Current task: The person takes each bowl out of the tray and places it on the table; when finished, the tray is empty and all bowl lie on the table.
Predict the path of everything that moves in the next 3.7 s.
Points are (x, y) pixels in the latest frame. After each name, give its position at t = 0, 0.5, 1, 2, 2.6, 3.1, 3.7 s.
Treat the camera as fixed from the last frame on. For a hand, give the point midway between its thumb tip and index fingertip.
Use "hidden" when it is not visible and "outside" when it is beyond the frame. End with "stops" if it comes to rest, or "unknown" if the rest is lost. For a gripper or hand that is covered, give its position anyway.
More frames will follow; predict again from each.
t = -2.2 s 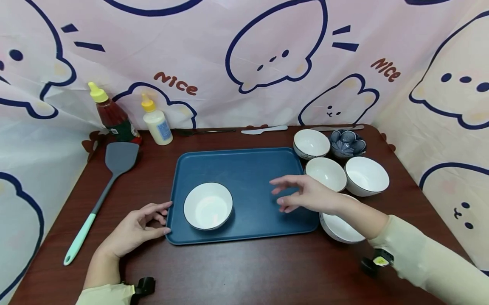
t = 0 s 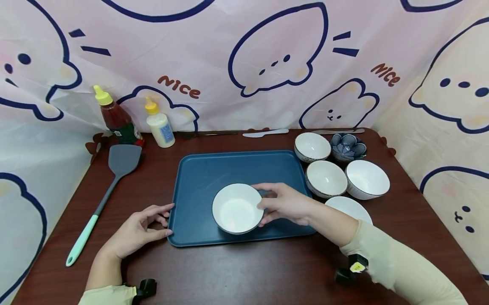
white bowl with black rim: (238, 209) (269, 206) (305, 197) (376, 198) (400, 205) (403, 216) hidden
right hand: (247, 197) (280, 195) (315, 186) (390, 190) (405, 193) (407, 203) unknown

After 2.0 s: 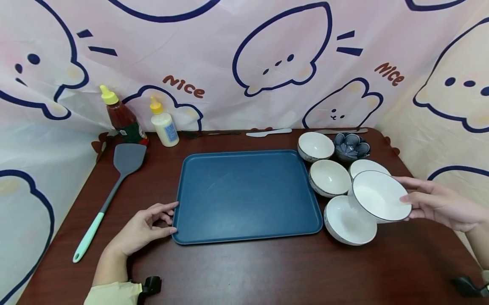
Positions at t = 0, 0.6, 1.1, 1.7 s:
white bowl with black rim: (380, 197) (404, 205) (407, 216) hidden
right hand: (394, 189) (409, 192) (412, 202) unknown

